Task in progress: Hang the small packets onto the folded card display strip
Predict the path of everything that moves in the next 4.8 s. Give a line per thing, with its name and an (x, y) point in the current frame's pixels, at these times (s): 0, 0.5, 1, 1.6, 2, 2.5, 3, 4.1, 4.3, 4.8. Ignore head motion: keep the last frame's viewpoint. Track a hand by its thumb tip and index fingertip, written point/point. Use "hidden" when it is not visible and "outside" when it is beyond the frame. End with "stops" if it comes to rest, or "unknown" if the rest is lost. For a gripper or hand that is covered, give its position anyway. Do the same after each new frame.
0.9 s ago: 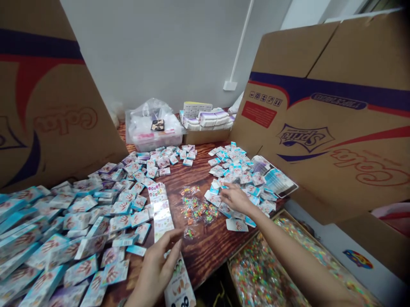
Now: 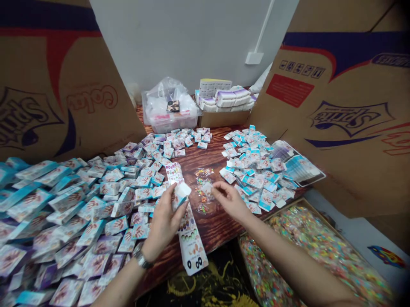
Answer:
nail sticker strip: (207, 188) (203, 208) (191, 199) (172, 214) hidden hidden hidden hidden hidden hidden
small blue and white carton: (181, 194) (170, 211) (171, 215) (173, 222) (173, 218) (173, 222) (172, 219) (167, 215) (165, 217) hidden
nail sticker strip: (186, 222) (186, 222) (186, 222) (186, 222) (186, 222) (186, 222) (186, 222) (186, 222) (186, 222) (177, 200)
left hand: (186, 201)/(179, 184) (172, 216)/(167, 200) (169, 225)/(170, 205) (174, 229)/(173, 204) (171, 228)/(168, 202) (174, 228)/(174, 208) (170, 229)/(172, 209) (168, 226)/(157, 202) (164, 223)/(156, 198) (142, 196)/(132, 173)
right hand: (210, 192)/(208, 194) (204, 208)/(207, 208) (195, 203)/(191, 197) (180, 225)/(169, 227) (180, 216)/(178, 211) (180, 221)/(174, 218) (176, 216)/(173, 212) (174, 228)/(166, 209) (175, 224)/(165, 208) (182, 217)/(173, 193)

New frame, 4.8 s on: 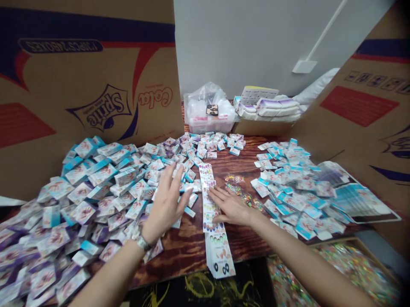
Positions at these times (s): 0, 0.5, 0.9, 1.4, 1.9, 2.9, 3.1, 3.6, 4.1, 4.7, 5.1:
nail sticker strip: (209, 200) (212, 209) (211, 203) (210, 225) (210, 218) (234, 206) (266, 186) (263, 191) (240, 234) (244, 218) (237, 221)
small blue and white carton: (259, 188) (259, 188) (259, 188) (259, 188) (259, 188) (259, 188) (261, 183) (256, 181) (218, 209) (211, 216) (208, 221)
left hand: (189, 188)/(186, 166) (205, 222)/(205, 204) (207, 217)/(201, 204) (207, 211)/(210, 208) (215, 226)/(215, 213) (226, 219)/(224, 207) (232, 219)/(232, 210) (249, 208)/(244, 198) (230, 212)/(220, 196) (221, 225)/(212, 202) (218, 231)/(211, 212)
right hand: (213, 219)/(207, 193) (218, 201)/(213, 189) (217, 236)/(207, 216) (223, 234)/(208, 225) (220, 209)/(211, 202) (244, 202)/(240, 203) (262, 189)/(260, 191) (260, 193)/(258, 191) (241, 233)/(236, 229) (244, 217)/(243, 220) (237, 221)/(237, 217)

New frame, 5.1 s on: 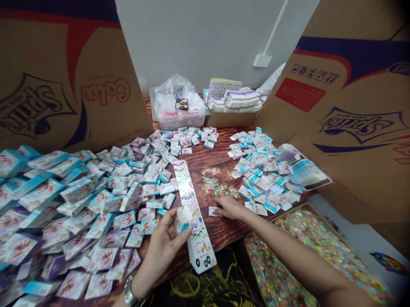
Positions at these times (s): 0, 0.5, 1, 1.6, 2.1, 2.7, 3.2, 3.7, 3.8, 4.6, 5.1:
nail sticker strip: (215, 211) (205, 206) (187, 215) hidden hidden hidden hidden hidden hidden hidden hidden
small blue and white carton: (183, 220) (188, 217) (184, 221) (186, 217) (187, 215) (188, 220) (186, 214) (181, 215) (181, 215) (181, 214) (170, 216)
left hand: (193, 227)/(185, 210) (187, 227)/(185, 208) (185, 230)/(186, 210) (182, 228)/(185, 206) (185, 225)/(184, 203) (188, 227)/(189, 211) (181, 228)/(186, 208) (180, 225)/(175, 200) (179, 225)/(174, 200) (177, 225)/(172, 200) (173, 209)/(175, 202)
right hand: (215, 212)/(215, 207) (203, 210)/(200, 206) (195, 225)/(190, 227) (191, 214)/(192, 208) (195, 219)/(188, 217) (197, 216)/(189, 217) (188, 213)/(184, 210) (191, 225)/(178, 212) (190, 225)/(179, 214) (185, 225)/(180, 203) (190, 217)/(180, 205)

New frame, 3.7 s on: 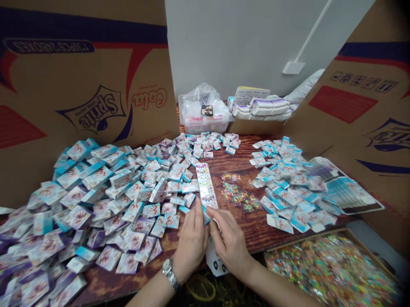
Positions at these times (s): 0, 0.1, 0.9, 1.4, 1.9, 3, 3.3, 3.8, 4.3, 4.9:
small blue and white carton: (205, 214) (205, 214) (205, 213) (194, 213) (199, 214) (198, 212) (192, 208) (189, 209) (193, 206) (190, 212)
left hand: (202, 223)/(200, 199) (202, 223)/(199, 198) (200, 223)/(198, 198) (199, 206)/(200, 200) (200, 221)/(198, 200) (191, 220)/(199, 200) (184, 219)/(192, 199) (184, 217)/(189, 198) (189, 216)/(193, 196) (188, 201)/(189, 198)
right hand: (215, 224)/(205, 210) (214, 225)/(205, 212) (209, 224)/(207, 202) (216, 217)/(207, 204) (210, 220)/(204, 213) (201, 217)/(200, 213) (196, 213)/(187, 206) (191, 215)/(188, 216) (196, 212)/(193, 212) (190, 231)/(190, 202)

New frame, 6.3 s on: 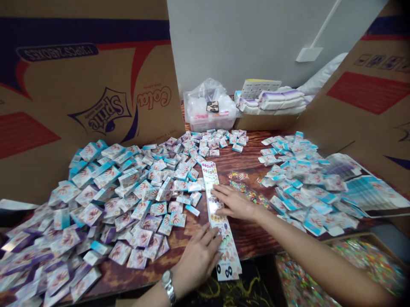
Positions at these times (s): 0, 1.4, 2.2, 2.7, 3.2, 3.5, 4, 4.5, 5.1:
nail sticker strip: (218, 217) (215, 239) (204, 222) (203, 222) (190, 223) (193, 228) (208, 224) (236, 223) (288, 224)
small blue and white carton: (293, 223) (293, 223) (293, 223) (293, 223) (293, 223) (293, 223) (293, 223) (293, 223) (292, 233)
left hand: (219, 253)/(226, 238) (212, 217)/(217, 214) (212, 223)/(215, 219) (198, 215)/(209, 214) (192, 225)/(191, 215) (196, 227)/(195, 218) (212, 227)/(205, 212) (236, 233)/(229, 220) (262, 241)/(263, 234)
right hand: (217, 215)/(210, 193) (238, 285)/(221, 282) (215, 220)/(204, 214) (210, 228)/(202, 229) (205, 210)/(199, 202) (219, 232)/(212, 217) (230, 252)/(221, 233) (239, 231)/(230, 224) (291, 232)/(286, 232)

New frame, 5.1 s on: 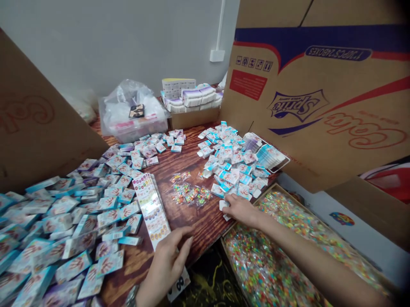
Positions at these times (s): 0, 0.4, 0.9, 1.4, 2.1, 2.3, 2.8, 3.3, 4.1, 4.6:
nail sticker strip: (224, 206) (215, 200) (196, 185) (183, 174) (184, 178) (183, 175) (178, 181) (166, 196) (135, 236) hidden
small blue and white carton: (229, 211) (213, 205) (156, 217) (136, 226) (139, 232) (136, 236) (137, 238) (134, 242) (135, 245) (128, 249)
left hand: (193, 241)/(195, 232) (201, 244)/(199, 219) (162, 227)/(155, 208) (133, 231)/(135, 214) (146, 236)/(144, 222) (144, 238)/(142, 224) (143, 242)/(141, 227) (139, 246)/(135, 228) (145, 252)/(139, 229) (132, 259)/(135, 233)
right hand: (228, 210)/(226, 212) (211, 203)/(210, 204) (157, 216)/(155, 216) (183, 176)/(179, 175) (182, 178)/(188, 175) (181, 173)/(187, 173) (174, 180)/(181, 180) unknown

